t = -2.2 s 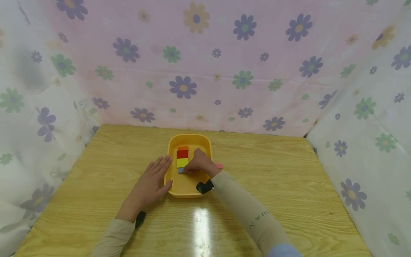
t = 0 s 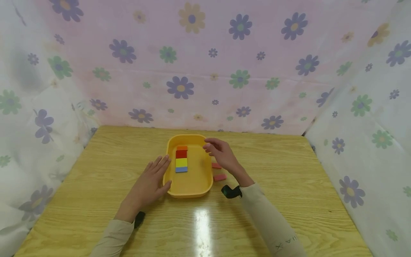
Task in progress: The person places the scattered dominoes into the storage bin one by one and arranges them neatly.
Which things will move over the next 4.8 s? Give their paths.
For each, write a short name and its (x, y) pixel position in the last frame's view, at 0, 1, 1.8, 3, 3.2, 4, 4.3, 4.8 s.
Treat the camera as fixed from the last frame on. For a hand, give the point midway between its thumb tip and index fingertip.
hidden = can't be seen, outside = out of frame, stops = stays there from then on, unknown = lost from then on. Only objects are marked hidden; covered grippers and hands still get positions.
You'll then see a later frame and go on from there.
right hand: (201, 144) (221, 162) (218, 172) (215, 177) stops

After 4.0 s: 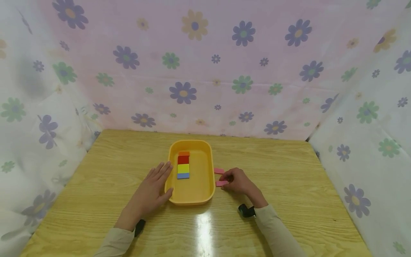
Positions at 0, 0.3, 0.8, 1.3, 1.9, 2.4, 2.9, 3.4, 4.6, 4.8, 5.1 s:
pink domino: (222, 183) (222, 183) (223, 180) (222, 179) (223, 180) (224, 180) (225, 175) (223, 171) (188, 171) (185, 174) (183, 177)
right hand: (217, 184) (217, 184) (217, 181) (217, 179) (218, 179) (220, 176) (222, 171) (223, 167) (187, 165) (184, 167) (183, 171)

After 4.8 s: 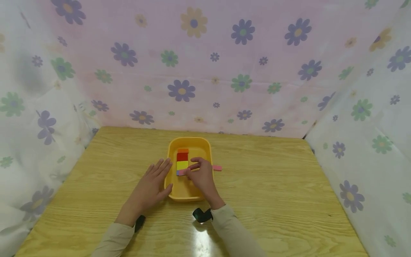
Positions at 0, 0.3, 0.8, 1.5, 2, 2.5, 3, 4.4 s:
pink domino: (184, 172) (181, 175) (182, 182) stops
right hand: (183, 165) (181, 169) (182, 174) (183, 172) (183, 171) (184, 168) (184, 168) (216, 166)

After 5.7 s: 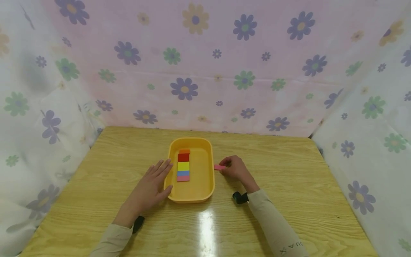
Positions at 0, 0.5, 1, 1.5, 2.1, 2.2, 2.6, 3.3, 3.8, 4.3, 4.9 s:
pink domino: (220, 168) (221, 167) (223, 166) (223, 166) (223, 165) (222, 165) (221, 166) (198, 172) (189, 174) (186, 180) hidden
right hand: (216, 170) (218, 168) (218, 167) (219, 166) (219, 165) (219, 165) (219, 163) (200, 167) (188, 169) (186, 174) unknown

